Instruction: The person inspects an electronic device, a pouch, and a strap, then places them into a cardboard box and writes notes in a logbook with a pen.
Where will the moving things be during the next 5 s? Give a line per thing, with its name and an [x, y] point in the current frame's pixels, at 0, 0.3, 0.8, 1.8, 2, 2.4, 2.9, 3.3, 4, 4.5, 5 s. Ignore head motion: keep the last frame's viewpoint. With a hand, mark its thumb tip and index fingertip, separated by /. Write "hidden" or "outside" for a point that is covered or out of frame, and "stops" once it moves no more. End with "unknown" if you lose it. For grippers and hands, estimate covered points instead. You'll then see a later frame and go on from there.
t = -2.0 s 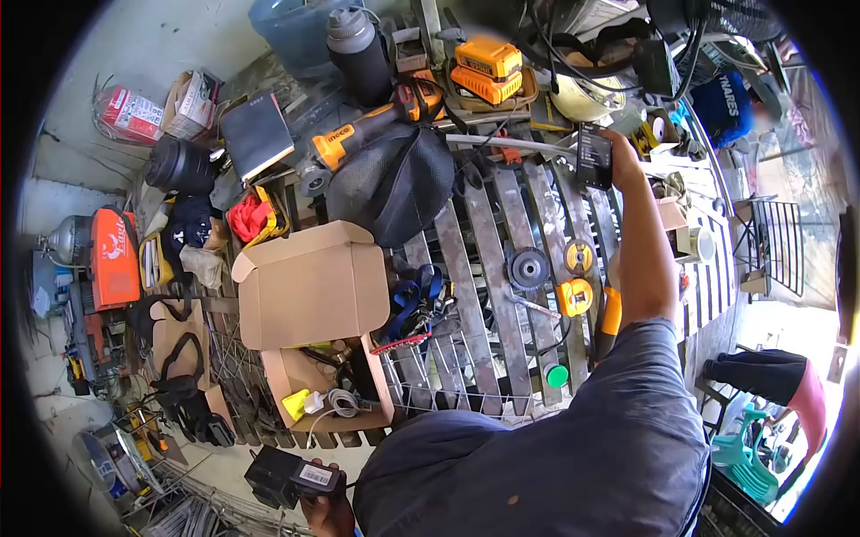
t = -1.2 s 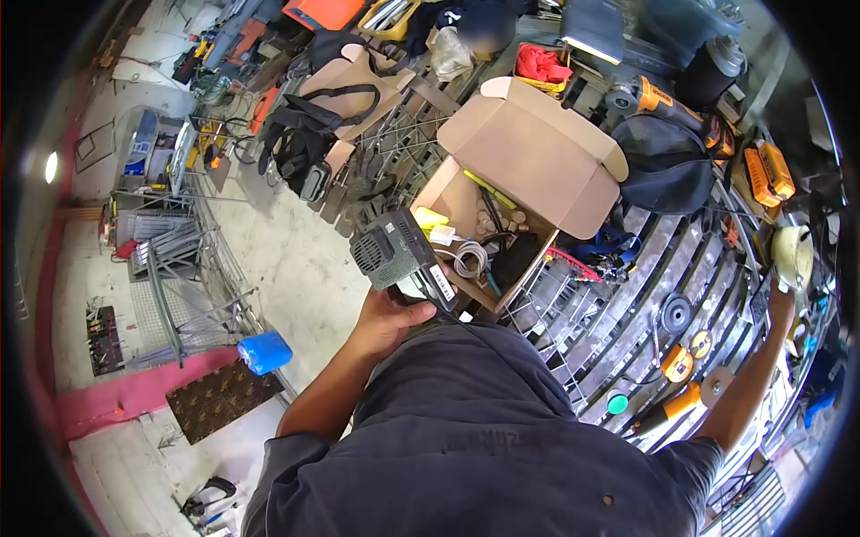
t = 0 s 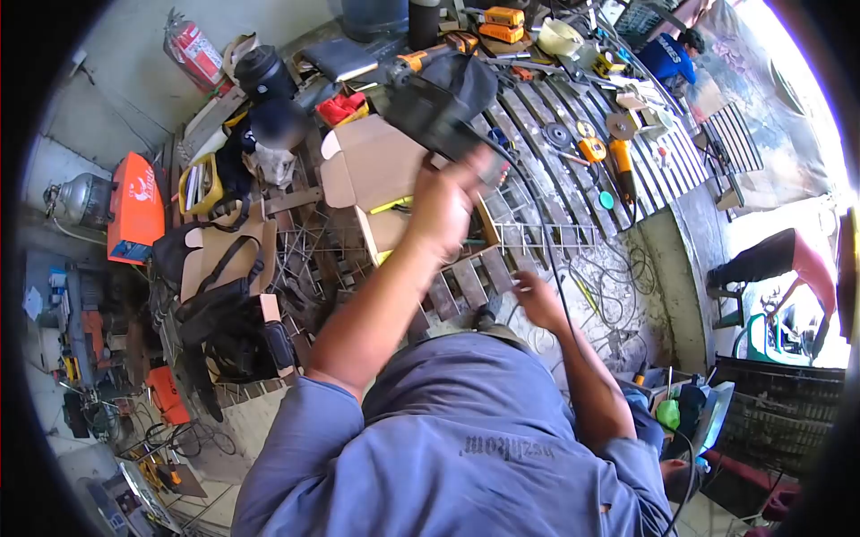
black electronic device with cable: [437, 121] [584, 230] [644, 156] [600, 102] [593, 102] [554, 107] [521, 209] [469, 193] [468, 153] [471, 138] [459, 157]
black mesh waist pouch with strap: [464, 83] [464, 83] [464, 83] [493, 141] [490, 146] [482, 152] [462, 164] [456, 162] [440, 140] [449, 136] [458, 150]
left hand: [482, 153]/[471, 139] [588, 290]/[573, 236] [536, 116]/[517, 101] [487, 133]/[463, 111] [477, 143]/[487, 126] [477, 157]/[467, 143] [438, 193]/[422, 176] [419, 211]/[422, 167] [452, 197]/[418, 144] [471, 203]/[441, 144] [479, 218]/[460, 159]
right hand: [516, 292]/[514, 281] [622, 280]/[578, 252] [639, 175]/[621, 159] [611, 117]/[600, 89] [608, 115]/[591, 91] [578, 106]/[526, 87] [550, 201]/[490, 188] [501, 189]/[470, 159] [477, 167]/[462, 177] [447, 168]/[445, 178] [446, 179]/[444, 186]

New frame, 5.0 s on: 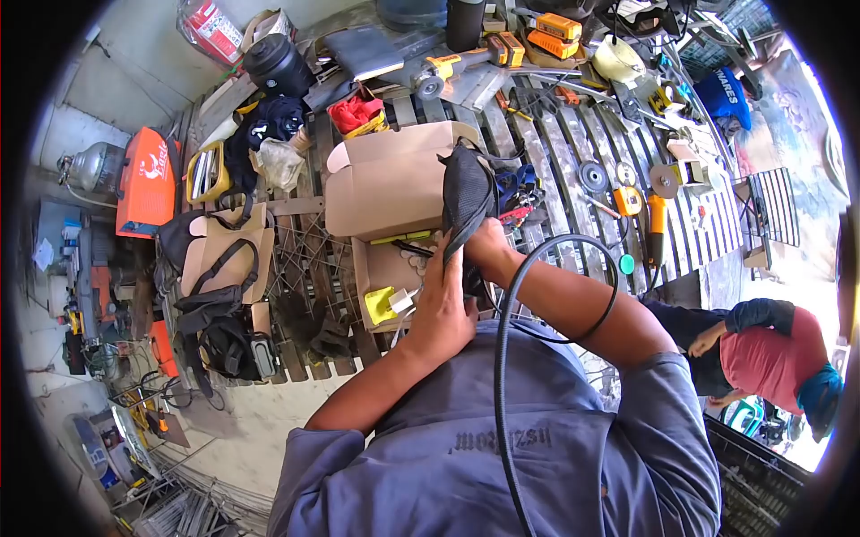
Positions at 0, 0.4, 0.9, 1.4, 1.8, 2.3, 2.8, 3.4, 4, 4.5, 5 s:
black mesh waist pouch with strap: [466, 201] [442, 216] [453, 221] [465, 222] [466, 226] [447, 222] [450, 242] [446, 236] [504, 151] [690, 137] [651, 248]
left hand: [469, 295]/[456, 233] [445, 298]/[424, 242] [454, 313]/[438, 259] [431, 199]/[425, 199] [462, 145]/[454, 154] [436, 141]/[439, 151] [469, 193]/[478, 184] [452, 192]/[452, 194] [489, 66]/[479, 66] outside [651, 167]/[637, 169]
right hand: [449, 227]/[447, 232] [436, 249]/[464, 253] [475, 171]/[478, 164] [487, 163]/[482, 159] [501, 190]/[501, 189] [490, 239]/[496, 239] [486, 226]/[490, 225] [487, 292]/[495, 290] [582, 249]/[575, 225] [719, 408]/[683, 425] [728, 487]/[705, 481]

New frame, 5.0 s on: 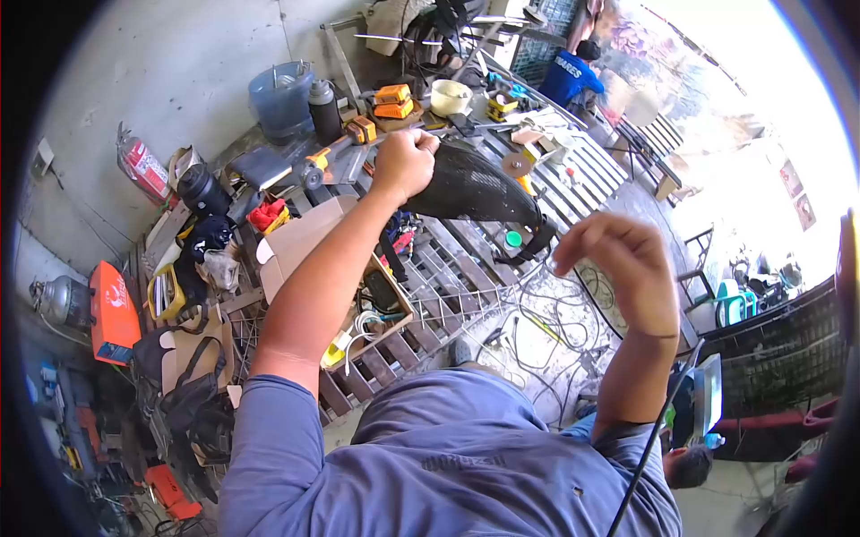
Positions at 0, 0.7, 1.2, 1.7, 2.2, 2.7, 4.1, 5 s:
black mesh waist pouch with strap: [470, 188] [463, 158] [443, 177] [416, 258] [349, 296] [334, 283] [394, 203] [343, 263]
left hand: [434, 140]/[432, 149] [412, 107]/[410, 117] [400, 134]/[391, 142] [363, 237]/[364, 240] [305, 287]/[308, 289] [317, 268]/[325, 272] [258, 335]/[269, 312] [317, 257]/[313, 252]
right hand: [592, 231]/[570, 249] [542, 237]/[530, 227] [576, 202]/[560, 190] [524, 237]/[509, 231] [452, 233]/[437, 244] [385, 157]/[352, 177] [485, 32]/[459, 30] [358, 128]/[326, 147]

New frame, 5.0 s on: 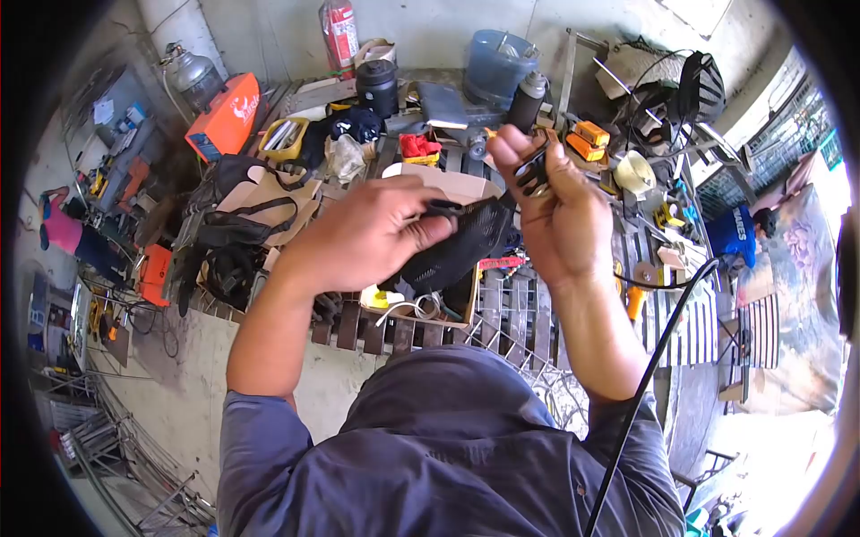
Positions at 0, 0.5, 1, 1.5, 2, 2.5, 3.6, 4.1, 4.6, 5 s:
black mesh waist pouch with strap: [457, 248] [473, 293] [476, 268] [511, 242] [469, 239] [422, 254] [405, 270] [411, 271] [425, 270] [429, 268]
left hand: [438, 224]/[438, 216] [502, 229]/[476, 268] [529, 202]/[501, 236] [482, 297]/[493, 266] [431, 267]/[424, 246] [392, 281]/[390, 260] [396, 310]/[403, 290] [386, 307]/[392, 299] [373, 289]/[377, 287] [379, 286]/[388, 284]
right hand: [561, 144]/[520, 136] [539, 166]/[506, 167] [540, 162]/[518, 167] [590, 139]/[576, 121] [568, 163]/[547, 150] [507, 220]/[498, 216] [407, 313]/[408, 293] [415, 305]/[423, 316] [471, 287]/[484, 306] [485, 290]/[473, 266]

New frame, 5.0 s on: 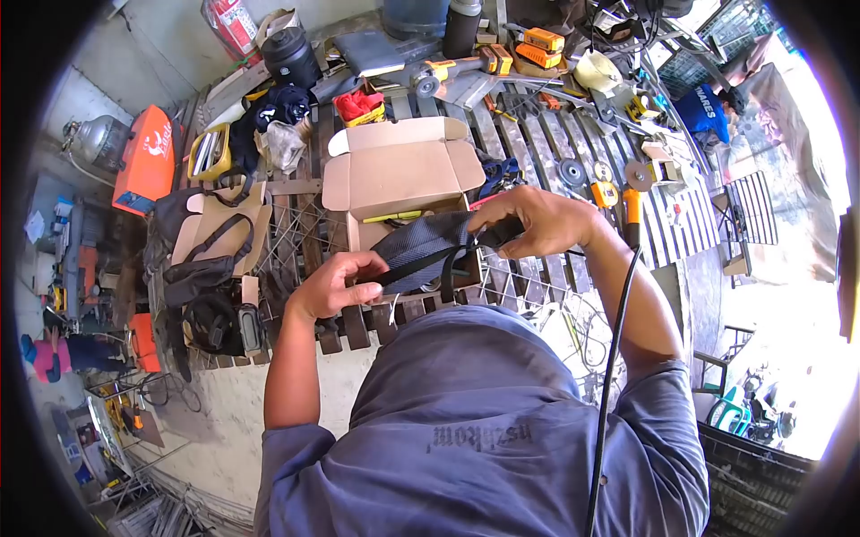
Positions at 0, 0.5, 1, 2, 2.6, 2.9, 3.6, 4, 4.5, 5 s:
black mesh waist pouch with strap: [427, 248] [423, 256] [424, 242] [444, 241] [437, 234] [436, 238] [439, 237] [447, 241] stops
left hand: [378, 290]/[385, 279] [373, 230]/[370, 260] [354, 263]/[352, 263] [477, 197]/[454, 202] [418, 197]/[414, 195] [421, 212]/[423, 196] [428, 234]/[419, 203] [450, 224]/[441, 207] stops
right hand: [502, 255]/[478, 229] [487, 257]/[473, 227] [483, 188]/[472, 180] [493, 215]/[474, 190] [492, 229]/[479, 204] [459, 229]/[460, 207] stops

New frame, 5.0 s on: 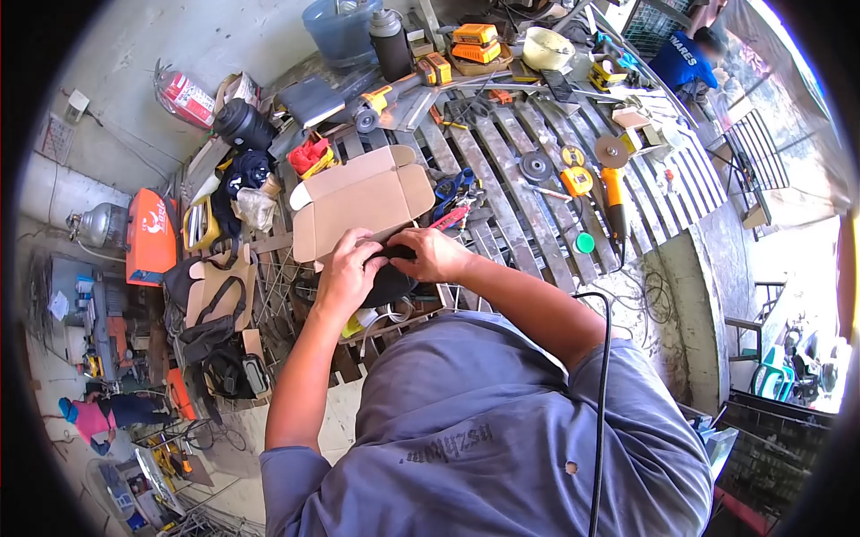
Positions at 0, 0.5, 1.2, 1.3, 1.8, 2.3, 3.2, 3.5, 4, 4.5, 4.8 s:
black mesh waist pouch with strap: [387, 279] [374, 281] [363, 284] [364, 284] [370, 283] [367, 282] [387, 278] stops
left hand: [381, 260]/[377, 248] [376, 251]/[378, 255] [287, 252]/[303, 247] [289, 244]/[311, 240] [353, 272]/[337, 230] [329, 269]/[322, 231] [378, 268]/[369, 236] [374, 274]/[367, 235] [369, 256]/[361, 228] [355, 249]/[352, 222] [372, 253]/[366, 224]
right hand: [398, 265]/[392, 243] [404, 260]/[393, 240] [402, 255]/[398, 233] [402, 252]/[401, 229] [413, 259]/[407, 238] [416, 261]/[416, 244] [428, 218]/[386, 226] [429, 224]/[389, 218] [375, 250]/[375, 247] [372, 243]/[369, 237] [375, 242]/[382, 249]

